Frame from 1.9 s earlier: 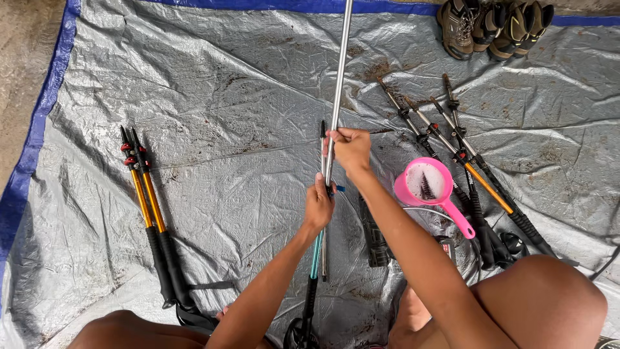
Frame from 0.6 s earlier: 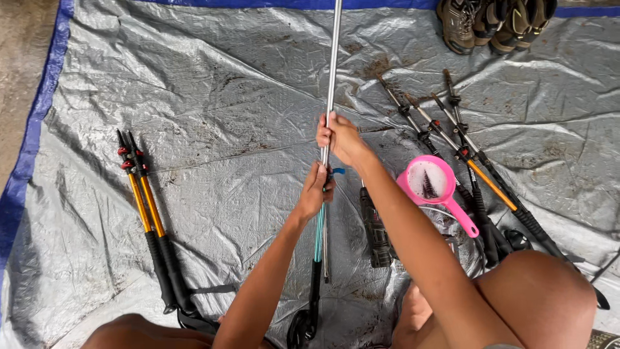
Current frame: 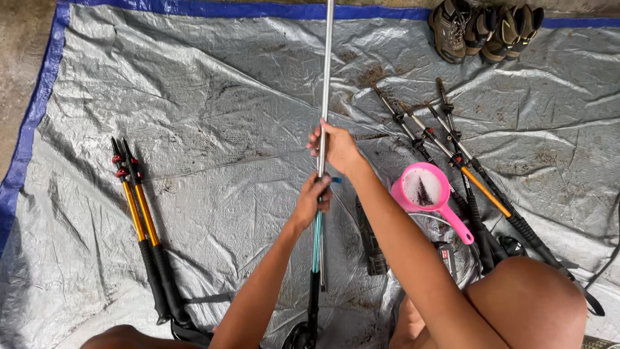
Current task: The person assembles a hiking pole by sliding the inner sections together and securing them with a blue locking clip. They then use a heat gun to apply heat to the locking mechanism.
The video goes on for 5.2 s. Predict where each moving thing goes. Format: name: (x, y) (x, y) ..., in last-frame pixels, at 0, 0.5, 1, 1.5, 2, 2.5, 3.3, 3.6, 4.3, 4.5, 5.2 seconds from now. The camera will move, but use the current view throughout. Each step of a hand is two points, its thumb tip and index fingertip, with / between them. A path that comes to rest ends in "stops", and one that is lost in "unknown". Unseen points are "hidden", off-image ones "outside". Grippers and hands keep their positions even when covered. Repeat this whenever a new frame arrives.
left hand: (330, 176)/(332, 181) (315, 181)/(330, 181) (321, 183)/(325, 188) (320, 190)/(321, 192) (323, 180)/(321, 197) (319, 188)/(319, 192) (315, 173)/(317, 196) (314, 180)/(317, 187) (314, 182)/(315, 196) (313, 176)/(310, 203) (315, 177)/(313, 198)
right hand: (318, 115)/(311, 134) (323, 103)/(325, 132) (327, 105)/(325, 134) (335, 106)/(327, 137) (339, 102)/(329, 134) (335, 106)/(324, 136) (336, 104)/(323, 133) (336, 103)/(322, 134) (333, 106)/(320, 136) stops

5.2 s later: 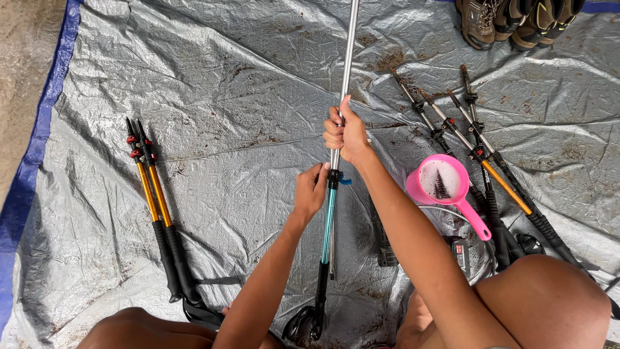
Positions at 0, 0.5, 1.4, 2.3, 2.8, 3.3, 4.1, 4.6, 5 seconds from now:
silver pole section with blue clip: (346, 76) (348, 75) (349, 77) (327, 75) (330, 81) (342, 92) (335, 122) (334, 135) (326, 143)
left hand: (330, 166)/(328, 187) (331, 163)/(328, 191) (332, 173)/(356, 183) (318, 159)/(334, 173) (323, 158)/(343, 167) (333, 166)/(349, 174) (333, 166)/(345, 176) (332, 170)/(347, 178) (323, 162)/(339, 175)
right hand: (351, 91)/(337, 123) (354, 93)/(338, 124) (352, 91)/(340, 122) (316, 140)/(314, 150) (316, 137)/(313, 140) (331, 122)/(327, 127) (320, 142)/(331, 137) (324, 121)/(326, 121) (314, 154)/(320, 147)

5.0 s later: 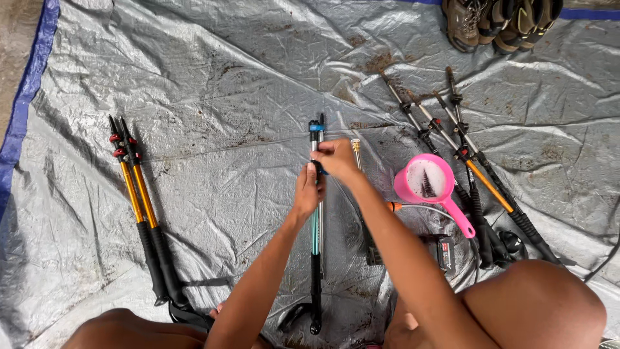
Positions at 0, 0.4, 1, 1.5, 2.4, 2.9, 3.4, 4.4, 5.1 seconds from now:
left hand: (312, 160)/(328, 173) (318, 161)/(334, 171) (318, 153)/(329, 170) (322, 161)/(327, 161) (321, 149)/(307, 143) (314, 148)/(305, 141) (316, 143)/(309, 140) (309, 143)/(301, 144) (320, 146)/(299, 141)
right hand: (303, 152)/(309, 145) (311, 129)/(317, 119) (306, 142)/(314, 128) (310, 142)/(316, 140) (312, 143)/(313, 137) (321, 141)/(321, 134) (319, 137)/(318, 132) (309, 147)/(311, 141) (312, 213)/(322, 213)

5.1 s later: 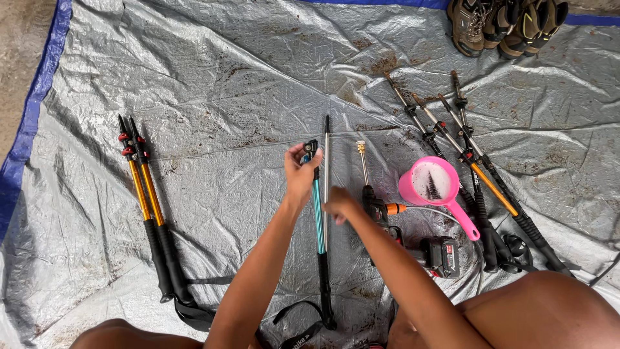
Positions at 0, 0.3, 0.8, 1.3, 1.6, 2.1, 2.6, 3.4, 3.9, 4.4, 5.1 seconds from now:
teal hiking pole section with black handle: (321, 244) (319, 246) (321, 247) (314, 248) (315, 250) (317, 253) (324, 261) stops
silver pole section with blue clip: (311, 146) (307, 147) (312, 149) (307, 148) (316, 154) (313, 153) (327, 161) (330, 163) (330, 163) (327, 163) (324, 163)
silver pole section with black tip: (326, 194) (327, 191) (331, 159) (328, 104) (323, 87) (338, 68) (347, 62) (344, 63) (333, 65) (329, 62) (326, 61)
left hand: (326, 147)/(306, 143) (319, 146)/(312, 142) (324, 155)/(319, 144) (305, 151)/(313, 149) (340, 166)/(331, 143) (325, 155)/(334, 163) (331, 167)/(332, 162) (333, 169)/(335, 164) (333, 168)/(334, 161) (330, 165)/(336, 162) (329, 166)/(331, 159)
right hand: (317, 215)/(327, 214) (319, 225)/(330, 213) (332, 189)/(336, 186) (330, 143)/(328, 136) (326, 133)/(321, 127) (312, 142)/(313, 139) (335, 117)/(330, 117) (328, 121)/(326, 122) (319, 131)/(320, 134) (319, 135)/(316, 142) (323, 117)/(312, 116)

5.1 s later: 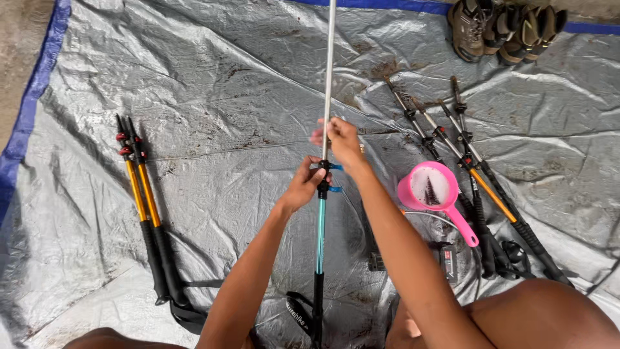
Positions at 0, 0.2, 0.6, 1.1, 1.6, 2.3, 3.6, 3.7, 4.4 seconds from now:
silver pole section with black tip: (329, 63) (333, 63) (340, 65) (338, 64) (328, 63) (339, 69) (328, 83) (335, 82) (336, 100)
right hand: (324, 119)/(314, 118) (319, 124)/(314, 129) (325, 129)/(320, 133) (332, 106)/(321, 111) (323, 108)/(313, 116) (336, 109)/(325, 115) (322, 117)/(315, 125) (325, 115)/(317, 126) (323, 127)/(321, 140)

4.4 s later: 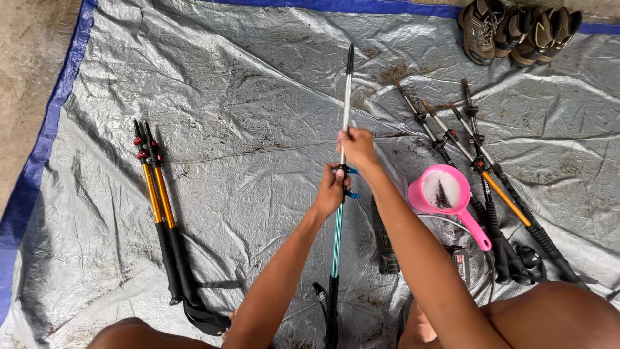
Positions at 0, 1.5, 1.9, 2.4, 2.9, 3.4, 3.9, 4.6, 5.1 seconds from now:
teal hiking pole section with black handle: (335, 268) (330, 268) (330, 265) (329, 259) (332, 261) (344, 247) stops
silver pole section with blue clip: (343, 168) (336, 170) (337, 166) (335, 161) (337, 160) (340, 150) (334, 147) stops
silver pole section with black tip: (347, 104) (338, 134) (338, 139) (334, 141) (338, 142) (341, 130) (332, 127) stops
left hand: (344, 166)/(349, 162) (341, 169)/(343, 165) (337, 165)/(344, 162) (333, 158)/(338, 156) (346, 164)/(340, 159) (341, 167)/(321, 144) (338, 157)/(323, 147) (331, 146)/(330, 149) (333, 145)/(330, 149)
right hand: (334, 130)/(332, 143) (333, 126)/(333, 130) (326, 146)/(324, 150) (326, 141)/(321, 142) (328, 150)/(337, 146) (329, 147)/(340, 135) (340, 147)/(340, 139) (342, 146)/(337, 153) (343, 148)/(340, 153)

